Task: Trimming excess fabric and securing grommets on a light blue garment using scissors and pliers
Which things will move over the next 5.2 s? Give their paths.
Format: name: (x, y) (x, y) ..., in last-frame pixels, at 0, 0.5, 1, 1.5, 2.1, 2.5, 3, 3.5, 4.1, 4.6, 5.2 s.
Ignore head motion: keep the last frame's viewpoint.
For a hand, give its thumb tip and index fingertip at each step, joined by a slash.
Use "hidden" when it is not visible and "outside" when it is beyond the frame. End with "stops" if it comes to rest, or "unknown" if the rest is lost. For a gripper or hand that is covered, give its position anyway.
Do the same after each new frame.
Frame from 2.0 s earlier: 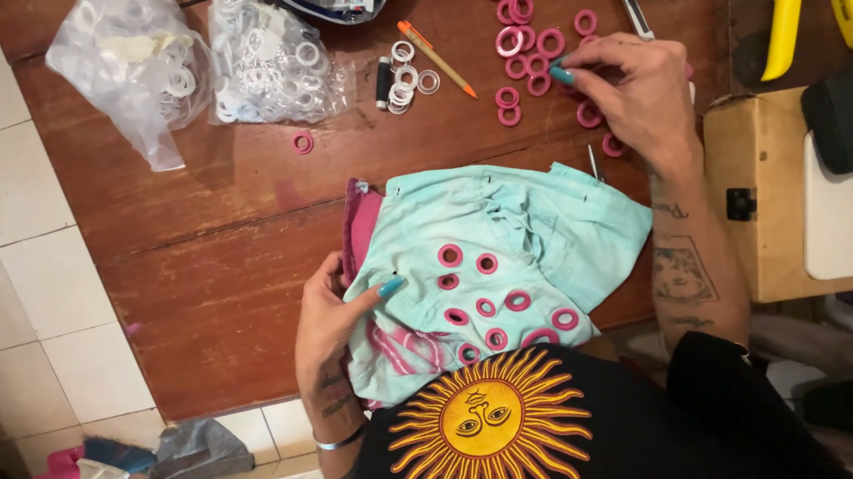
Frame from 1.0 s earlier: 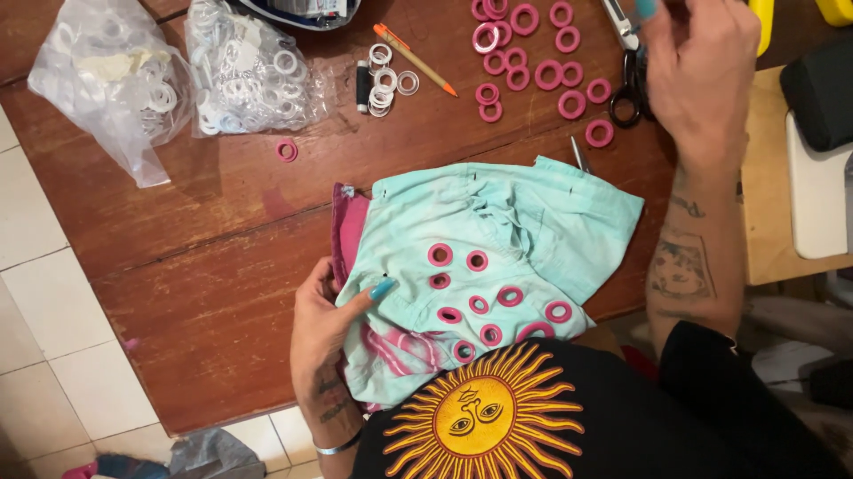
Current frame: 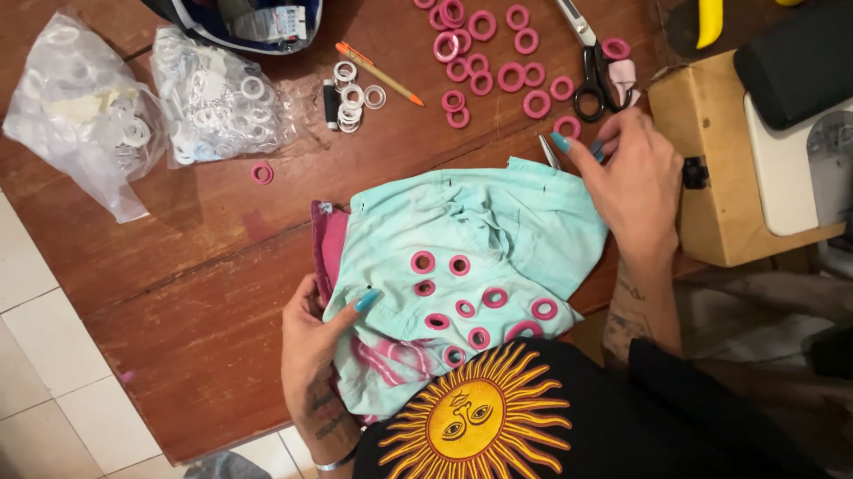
light blue garment with pink trim: (450, 277) (450, 277) (450, 277) (433, 271) (423, 279) (424, 284) (421, 311) (440, 381) outside (397, 369) (404, 346)
pink grommet ring: (614, 49) (611, 44) (571, 50) (435, 212) (349, 319) (341, 337) hidden hidden hidden (341, 474) (349, 476)
left hand: (372, 299)/(346, 279) (364, 303)/(338, 301) (357, 305)/(341, 291) (332, 300)/(331, 285) (321, 335)/(319, 315) (335, 359)/(322, 357) (342, 397)/(335, 405) outside outside outside outside
right hand: (568, 140)/(606, 141) (620, 56)/(618, 32) (559, 53)/(562, 35) (432, 220)/(431, 194) (344, 311)/(335, 298) (354, 317)/(341, 303) (384, 381)/(333, 323) outside outside (368, 440)/(357, 410) (385, 463)/(386, 425)

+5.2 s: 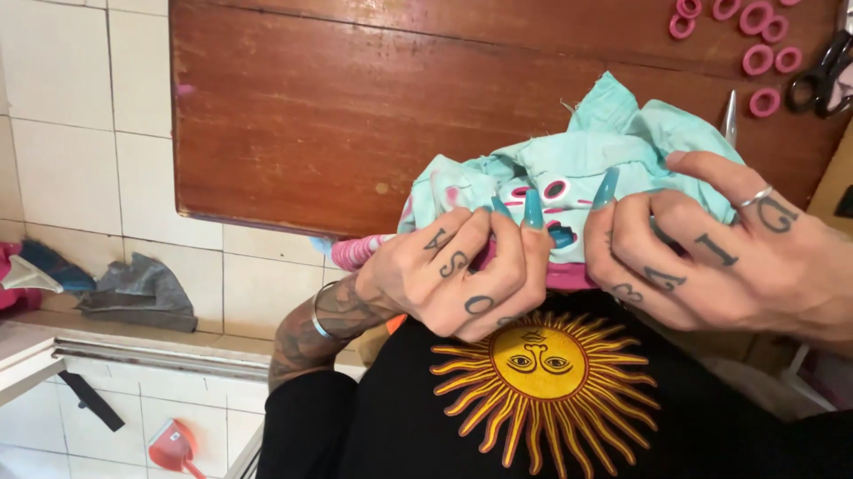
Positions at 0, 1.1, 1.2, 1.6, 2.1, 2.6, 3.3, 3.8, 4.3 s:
light blue garment with pink trim: (566, 193) (559, 220) (556, 218) (551, 222) (567, 234) (571, 237) (607, 173) (551, 148) (542, 145)
pink grommet ring: (561, 237) (564, 297) (562, 308) (563, 317) (567, 297) (565, 275) (564, 155) (533, 140) (527, 133)
left hand: (551, 238)/(535, 234) (536, 311)/(541, 292) (532, 328)/(541, 306) (547, 321)/(539, 307) (544, 310)/(544, 288) (518, 291)/(521, 278) (524, 170)/(538, 152) (498, 151)/(509, 136) (493, 137)/(500, 133)
right hand: (612, 239)/(618, 212) (616, 272)/(595, 251) (606, 271)/(567, 250) (621, 331)/(554, 255) (572, 278)/(575, 288) (564, 243)/(528, 261) outside outside outside

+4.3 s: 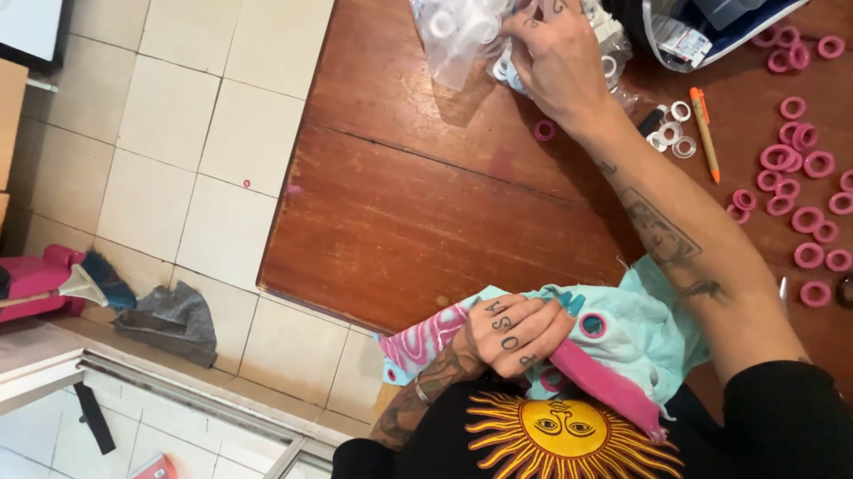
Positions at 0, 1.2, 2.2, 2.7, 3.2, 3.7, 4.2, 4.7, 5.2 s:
light blue garment with pink trim: (606, 339) (619, 357) (598, 394) (621, 385) (673, 418) (653, 392) (609, 398) (602, 400) (595, 403)
pink grommet ring: (593, 325) (600, 338) (615, 378) (610, 393) (641, 386) (673, 378) (629, 385) (616, 383) (607, 388)
white washer ring: hidden (536, 18) (609, 354) (612, 392) (702, 401) (675, 382) (631, 388) (618, 381) (609, 386)
left hand: (563, 321)/(569, 316) (570, 337)/(576, 330) (580, 391)/(591, 380) (584, 413)/(597, 391) (653, 448)/(680, 426) (649, 446)/(636, 355) (616, 404)/(608, 354) (610, 402)/(615, 380) (595, 400)/(605, 378)
right hand: (523, 32)/(504, 26) (557, 12)/(567, 3) (637, 360)/(636, 321) (642, 386)/(633, 372) (689, 420)/(665, 387) (682, 396)/(671, 371) (639, 390)/(631, 371) (632, 390)/(622, 374) (601, 400)/(615, 386)

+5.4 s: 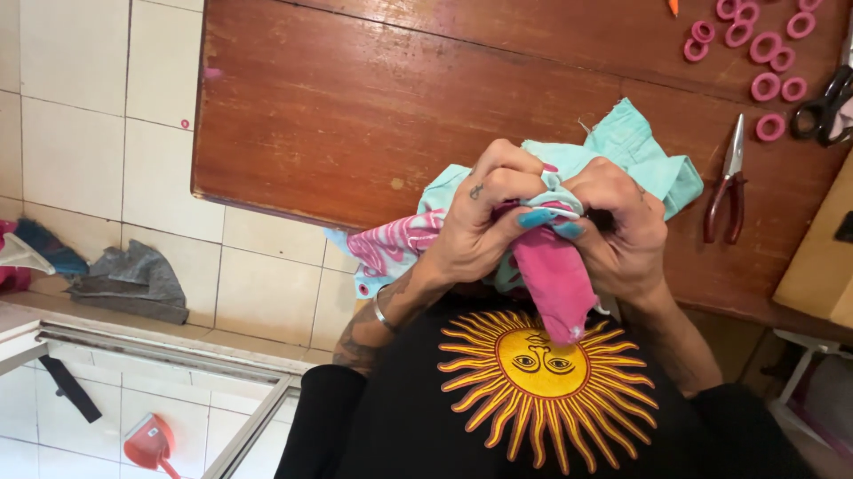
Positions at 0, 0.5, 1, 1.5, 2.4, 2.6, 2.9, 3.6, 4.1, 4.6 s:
light blue garment with pink trim: (544, 226) (537, 226) (556, 221) (554, 224) (563, 226) (564, 226) (566, 223) (563, 227) stops
pink grommet ring: (554, 208) (546, 208) (556, 214) (564, 204) (574, 217) (576, 216) (580, 214) (565, 210) (563, 218) (561, 207)
white washer ring: (556, 205) (547, 201) (557, 202) (566, 191) (574, 203) (576, 201) (582, 200) (570, 196) (565, 214) (565, 194)
left hand: (537, 211)/(553, 193) (519, 199)/(536, 196) (531, 205)/(541, 203) (543, 185)/(548, 200) (556, 203)/(558, 213) (558, 194)/(560, 211) (575, 195)/(572, 209) (566, 175)/(555, 213) (574, 178)/(560, 216) (557, 185)/(554, 207)
right hand: (559, 221)/(565, 212) (570, 215)/(550, 198) (587, 192)/(558, 204) (598, 192)/(557, 197) (598, 178)/(566, 212) (599, 180)/(569, 216) (606, 186)/(572, 211) (596, 192)/(563, 203) (591, 181)/(569, 216) (577, 209)/(562, 208)

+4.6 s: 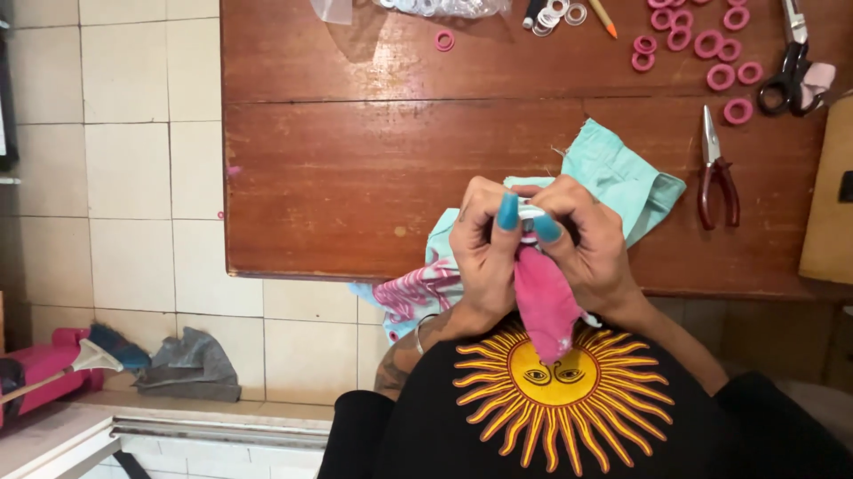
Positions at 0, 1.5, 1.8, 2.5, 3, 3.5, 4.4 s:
pink grommet ring: (529, 225) (551, 244) (545, 243) (538, 224) (556, 230) (549, 230) hidden
white washer ring: (529, 213) (550, 240) (546, 235) (539, 220) (558, 224) (549, 222) (539, 197)
left hand: (515, 207)/(523, 226) (536, 247)/(545, 227) (520, 236)/(538, 229) (516, 214)/(533, 216) (529, 225)/(543, 221) (524, 222)/(539, 219) (546, 201)/(544, 198)
right hand: (541, 224)/(535, 225) (555, 257)/(559, 231) (558, 253)/(544, 229) (532, 245)/(542, 214) (552, 242)/(550, 226) (565, 215)/(543, 222) (569, 181)/(553, 203)

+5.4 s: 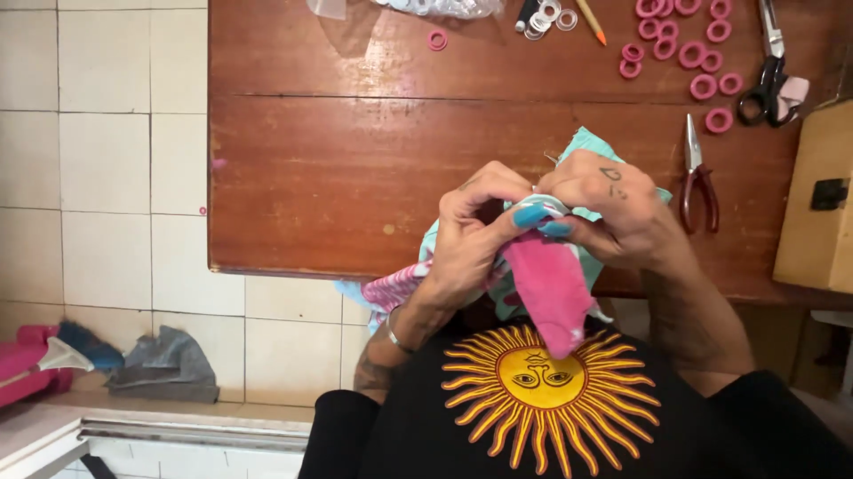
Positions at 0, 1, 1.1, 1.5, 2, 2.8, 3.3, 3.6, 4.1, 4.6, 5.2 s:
light blue garment with pink trim: (533, 246) (530, 242) (533, 242) (544, 238) (540, 227) (554, 216) (550, 198) (566, 200) (539, 212) (526, 216) (533, 216)
pink grommet ring: hidden (524, 195) (530, 194) (525, 195) (527, 179) (534, 172) (505, 155) (512, 158) (502, 178) (501, 188) (508, 190)
white washer ring: (545, 206) (523, 183) (529, 180) (523, 182) (528, 167) (533, 165) (508, 153) (515, 155) (504, 176) (503, 184) (510, 185)
red-handled needle-nose pliers: (694, 172) (694, 172) (694, 172) (694, 172) (694, 172) (694, 172) (694, 172) (706, 175) (743, 153) (582, 170) (583, 198)
left hand: (537, 211)/(538, 209) (513, 185)/(521, 188) (516, 187)/(525, 191) (514, 185)/(523, 197) (513, 160)/(518, 182) (526, 148)/(528, 167) (502, 147)/(503, 163) (504, 142)/(498, 168) (481, 160)/(492, 184) (483, 171)/(492, 193) (491, 179)/(503, 193)
right hand: (549, 226)/(547, 206) (532, 174)/(529, 181) (539, 172)/(530, 186) (535, 165)/(534, 190) (548, 166)/(529, 181) (544, 142)/(539, 172) (651, 143)/(668, 137) (687, 191)/(730, 192) (720, 162)/(700, 162) (589, 177)/(598, 170) (597, 194)/(611, 198)

